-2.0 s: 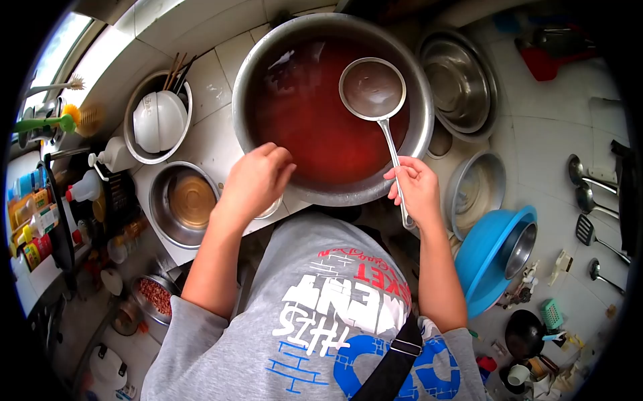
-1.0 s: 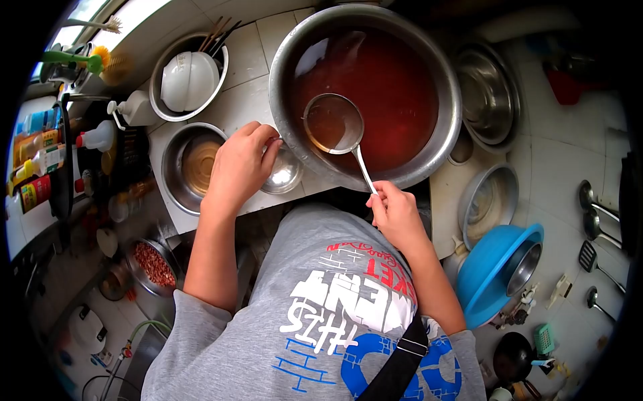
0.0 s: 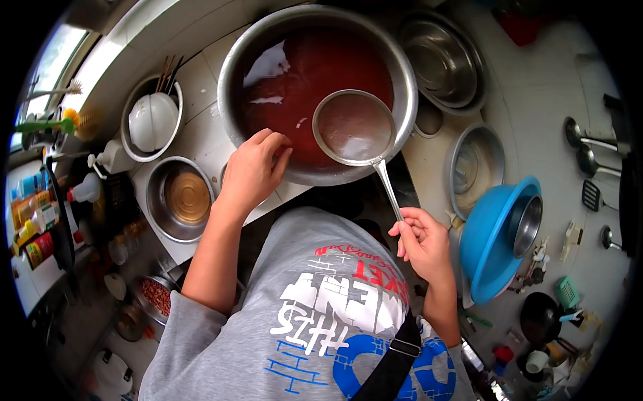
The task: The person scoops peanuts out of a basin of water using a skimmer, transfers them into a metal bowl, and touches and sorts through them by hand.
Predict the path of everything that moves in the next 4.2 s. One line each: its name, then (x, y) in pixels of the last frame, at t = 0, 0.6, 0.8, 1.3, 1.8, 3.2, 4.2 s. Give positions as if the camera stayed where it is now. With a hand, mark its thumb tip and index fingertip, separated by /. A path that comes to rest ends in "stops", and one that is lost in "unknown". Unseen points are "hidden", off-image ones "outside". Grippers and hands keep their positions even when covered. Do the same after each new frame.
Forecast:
metal mesh skimmer: (373, 155) (466, 212) (475, 237) (380, 214) (349, 189) (413, 252) (416, 84)
left hand: (287, 151)/(286, 147) (339, 222)/(343, 219) (334, 269)/(338, 266) (312, 312)/(313, 310) (296, 294)/(295, 293) (320, 323)/(318, 322) (335, 62)/(310, 51)
right hand: (400, 225)/(395, 214) (438, 276)/(436, 260) (437, 286)/(438, 273) (378, 245)/(375, 246) (346, 209)/(346, 210) (397, 295)/(395, 287) (425, 152)/(424, 140)

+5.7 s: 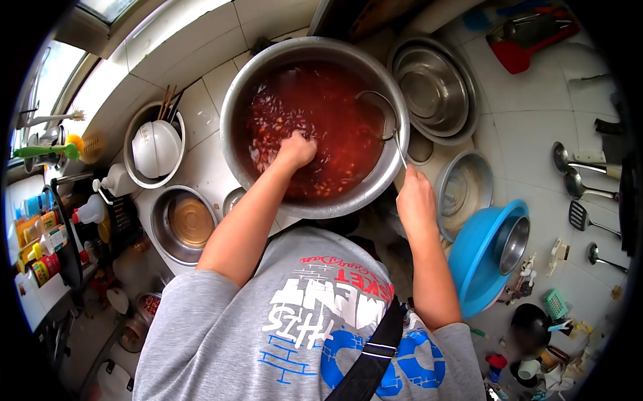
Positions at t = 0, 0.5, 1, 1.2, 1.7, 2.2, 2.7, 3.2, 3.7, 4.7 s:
metal mesh skimmer: (391, 131) (391, 140) (369, 158) (350, 168) (284, 153) (311, 128) (346, 146) (347, 162) (350, 179) (424, 224)
scoop of red peanuts: hidden hidden hidden (328, 157) (271, 139) (294, 111) (326, 124) (329, 139) (344, 159) (424, 201)
left hand: (313, 142)/(295, 134) (323, 103)/(312, 103) (268, 145)/(263, 143) (264, 148)/(261, 145) (246, 149)/(245, 147) (249, 154)/(248, 150) (274, 159)/(272, 154) (285, 156)/(283, 151) (332, 151)/(333, 142) (410, 227)/(414, 220)
right hand: (411, 179)/(410, 174) (410, 190)/(412, 178) (393, 209)/(392, 202) (381, 218)/(377, 208) (315, 194)/(309, 181) (349, 173)/(339, 162) (385, 209)/(380, 193) (385, 228)/(380, 209) (382, 245)/(379, 226) (434, 280)/(435, 263)

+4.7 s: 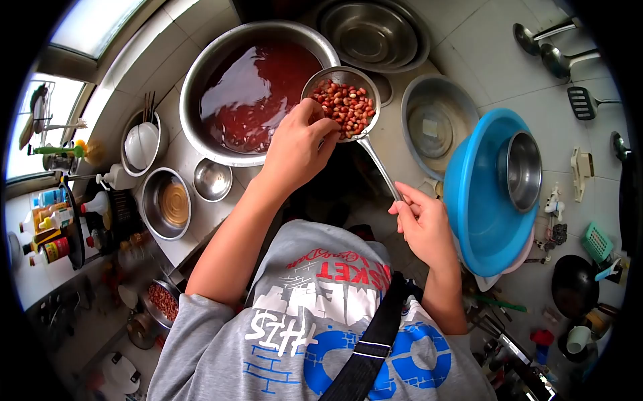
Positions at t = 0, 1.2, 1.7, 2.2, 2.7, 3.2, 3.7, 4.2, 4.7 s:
metal mesh skimmer: (358, 134) (387, 159) (382, 159) (282, 196) (165, 281) (139, 310) (137, 313) stops
scoop of red peanuts: (345, 107) (372, 134) (363, 134) (255, 182) (148, 278) (132, 312) (132, 317) stops
left hand: (332, 136)/(334, 126) (363, 159)/(359, 150) (335, 171)/(334, 161) (252, 219)/(238, 212) (163, 292)/(158, 293) (150, 324)/(150, 324) (152, 327)/(153, 325) stops
right hand: (398, 205)/(395, 185) (422, 226)/(419, 207) (419, 228)/(414, 207) (349, 247)/(338, 229) (208, 305)/(198, 293) (163, 318)/(157, 312) (161, 319)/(150, 317) (161, 321)/(150, 321) (160, 324)/(148, 323)

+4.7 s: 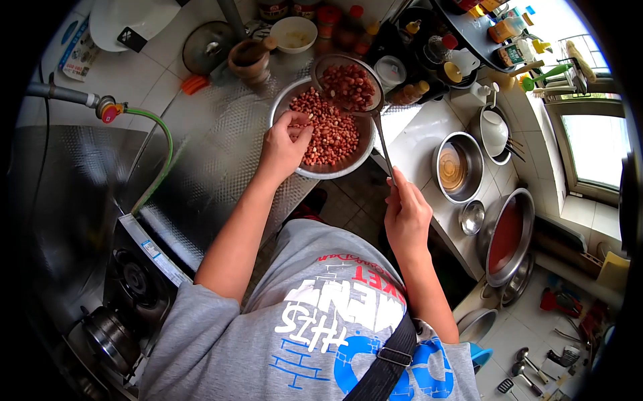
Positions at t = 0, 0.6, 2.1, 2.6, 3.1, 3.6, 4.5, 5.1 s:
metal mesh skimmer: (373, 110) (371, 106) (381, 100) (384, 103) (386, 104) (366, 125) (368, 107) (371, 108)
left hand: (310, 128)/(305, 120) (309, 129)/(303, 121) (282, 122)/(282, 117) (281, 122)/(281, 116) (283, 124)/(282, 116) (290, 123)/(289, 115) (325, 107)/(332, 81) (327, 109)/(330, 90)
right hand: (396, 192)/(395, 167) (396, 193)/(395, 164) (402, 191)/(400, 171) (405, 191)/(405, 173) (406, 188)/(405, 170) (386, 199)/(384, 183) (393, 190)/(392, 176) (393, 190)/(393, 176)

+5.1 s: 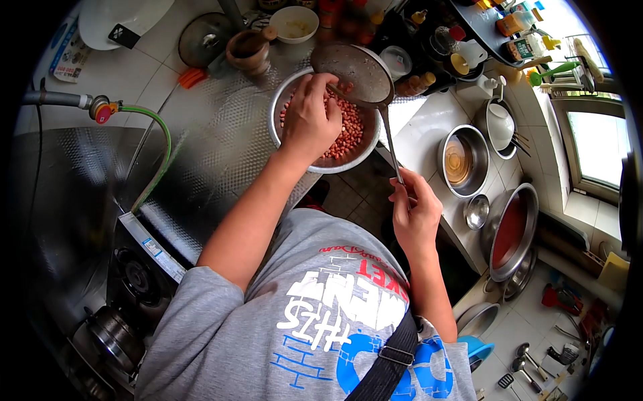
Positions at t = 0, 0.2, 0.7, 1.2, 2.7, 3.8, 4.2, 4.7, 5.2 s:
metal mesh skimmer: (378, 100) (378, 102) (381, 103) (392, 103) (412, 123) (408, 117) (407, 117) (409, 118) (412, 118)
left hand: (332, 101)/(335, 82) (335, 103)/(342, 87) (336, 100)/(340, 84) (311, 101)/(312, 91) (318, 133)/(316, 115) (328, 130)/(320, 107) (319, 108)/(313, 99) (319, 102)/(314, 97) (339, 106)/(337, 97)
right hand: (400, 186)/(400, 171) (399, 185)/(399, 172) (400, 185)/(397, 171) (403, 183)/(403, 171) (412, 183)/(412, 177) (410, 176)/(411, 170) (410, 175)/(410, 169) (412, 176)/(412, 170) (415, 177)/(415, 171)

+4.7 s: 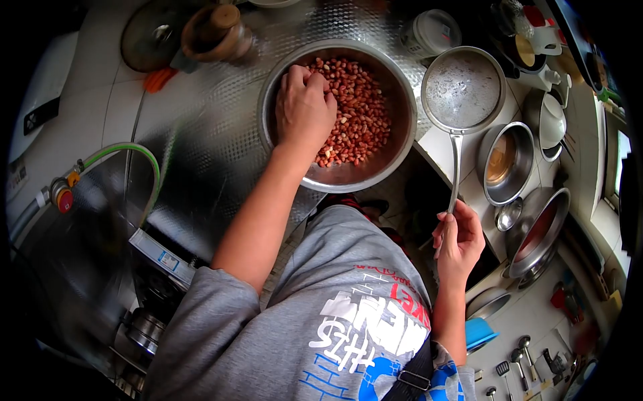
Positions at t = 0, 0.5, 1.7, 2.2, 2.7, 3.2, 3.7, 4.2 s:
metal mesh skimmer: (457, 126) (461, 127) (528, 248) (527, 313) (538, 281) (522, 199) (508, 168) (503, 166)
left hand: (328, 93)/(321, 87) (359, 135)/(355, 122) (505, 337)/(515, 335) (499, 307)/(508, 309) (485, 271)/(492, 266) (345, 173)/(338, 159) (374, 145)/(371, 113) (369, 187)/(368, 166)
right hand: (450, 213)/(451, 201) (453, 215)/(455, 203) (490, 292)/(496, 285) (493, 329)/(498, 324) (497, 310)/(503, 302) (484, 269)/(490, 256) (478, 249)/(482, 236) (477, 245)/(481, 232)

